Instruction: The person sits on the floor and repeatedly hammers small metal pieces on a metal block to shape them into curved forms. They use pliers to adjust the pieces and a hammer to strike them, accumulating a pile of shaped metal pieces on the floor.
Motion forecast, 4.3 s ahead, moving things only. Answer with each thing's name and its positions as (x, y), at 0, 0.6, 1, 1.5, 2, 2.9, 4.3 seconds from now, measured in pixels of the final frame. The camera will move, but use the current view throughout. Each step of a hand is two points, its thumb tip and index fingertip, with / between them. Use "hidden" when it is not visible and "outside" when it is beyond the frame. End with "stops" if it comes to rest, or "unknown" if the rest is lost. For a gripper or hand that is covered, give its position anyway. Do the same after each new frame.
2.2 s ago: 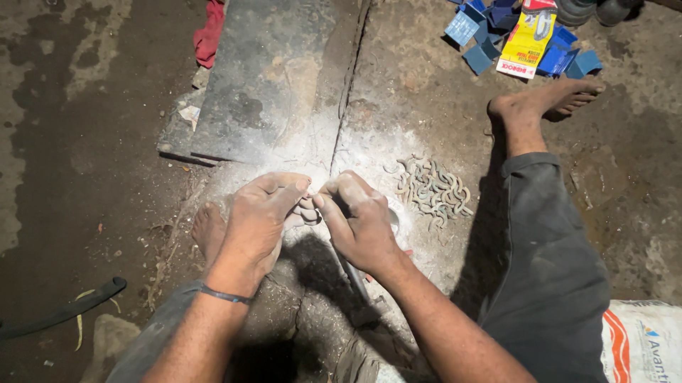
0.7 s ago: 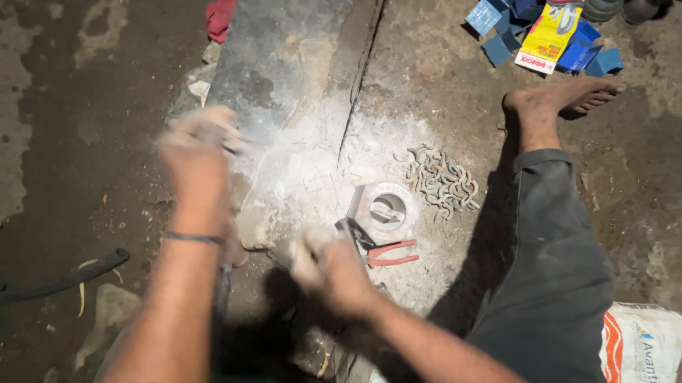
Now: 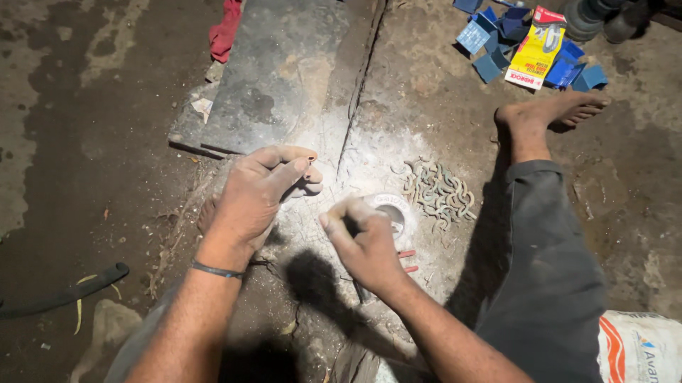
red-handled pliers: (402, 262) (392, 265) (393, 270) (390, 255) (379, 225) (304, 276) (354, 284)
small curved metal piece: (311, 163) (322, 165) (333, 170) (339, 167) (339, 173) hidden hidden
left hand: (303, 164)/(311, 158) (315, 167)/(325, 160) (326, 167)/(334, 162) (333, 168)/(341, 161) (336, 170)/(344, 161) (262, 116)/(274, 127) (305, 198)/(302, 178)
right hand: (326, 223)/(332, 228) (391, 279)/(390, 260) (387, 282)/(388, 270) (396, 281)/(400, 270) (384, 256)/(380, 229) (306, 292)/(298, 259) (548, 340)/(556, 336)

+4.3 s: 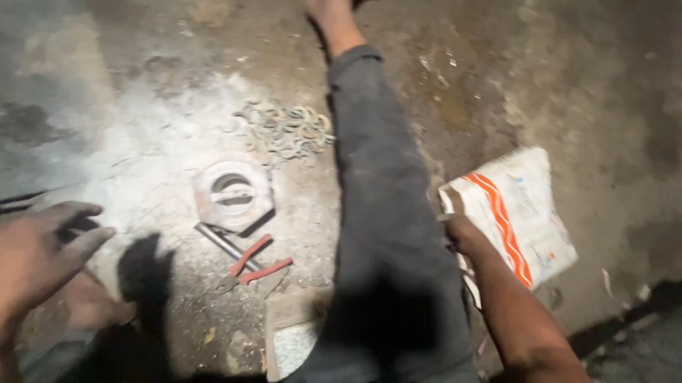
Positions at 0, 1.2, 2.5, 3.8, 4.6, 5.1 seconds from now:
small steel hammer: (239, 255) (239, 255) (229, 281) (204, 226) (251, 179) (268, 180)
small curved metal piece: hidden (283, 146) (8, 241) (185, 212) (169, 217) (179, 214)
left hand: (110, 239)/(97, 218) (138, 212)/(132, 186) (7, 240)/(8, 230) (176, 223)/(174, 218) (174, 221)/(168, 218) (175, 220)/(172, 213)
right hand: (434, 226)/(438, 220) (274, 148)/(282, 144) (251, 298)/(249, 290) (192, 230)/(174, 218) (225, 205)/(225, 203) (227, 213)/(239, 210)

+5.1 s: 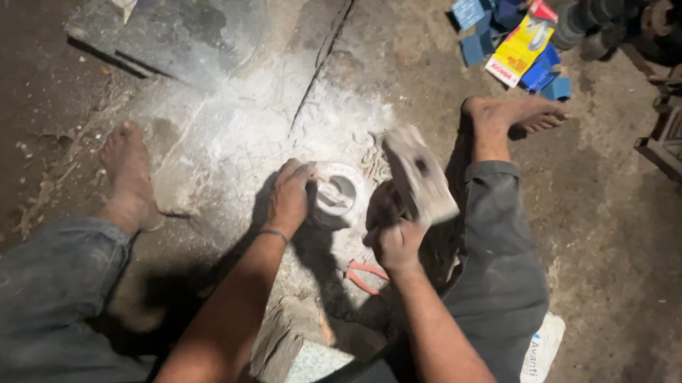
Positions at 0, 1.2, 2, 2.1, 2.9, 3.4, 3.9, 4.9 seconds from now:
small steel hammer: (410, 204) (349, 206) (404, 216) (401, 211) (388, 206) (369, 213) (380, 205) (360, 213)
small curved metal piece: (317, 176) (299, 164) (327, 179) (329, 190) (333, 203) stops
left hand: (310, 177)/(313, 171) (289, 171)/(294, 156) (322, 181)/(321, 179) (330, 187)/(328, 187) (325, 206)/(325, 201) (331, 201)/(326, 196) (324, 203)/(323, 196) (322, 199)/(321, 191)
right hand: (364, 206)/(366, 208) (335, 195)/(340, 203) (396, 206)/(391, 225) (389, 204)/(383, 223) (369, 205)/(369, 223) (356, 214)/(363, 220) (361, 211)/(364, 215) (349, 212)/(360, 220)

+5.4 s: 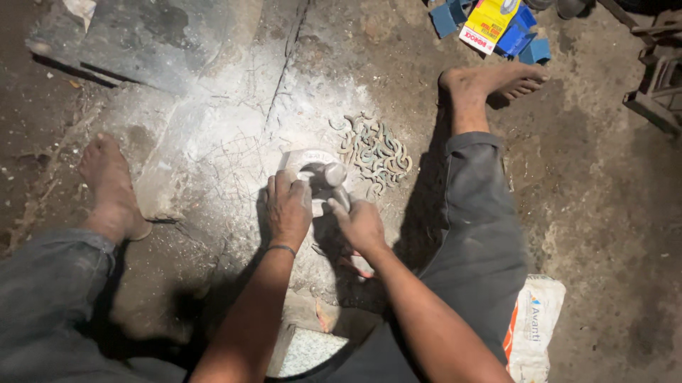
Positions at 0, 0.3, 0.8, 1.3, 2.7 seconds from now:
small steel hammer: (342, 198) (348, 239) (323, 262) stops
small curved metal piece: (312, 191) (309, 190) (338, 187) stops
left hand: (309, 192)/(303, 190) (306, 191)/(301, 189) (336, 196)/(339, 197) (254, 125)/(249, 118) (271, 155)/(262, 135)
right hand: (332, 204)/(345, 213) (351, 255)/(355, 244) (346, 192)/(345, 184) (342, 195)/(349, 188) (337, 209)/(338, 202)

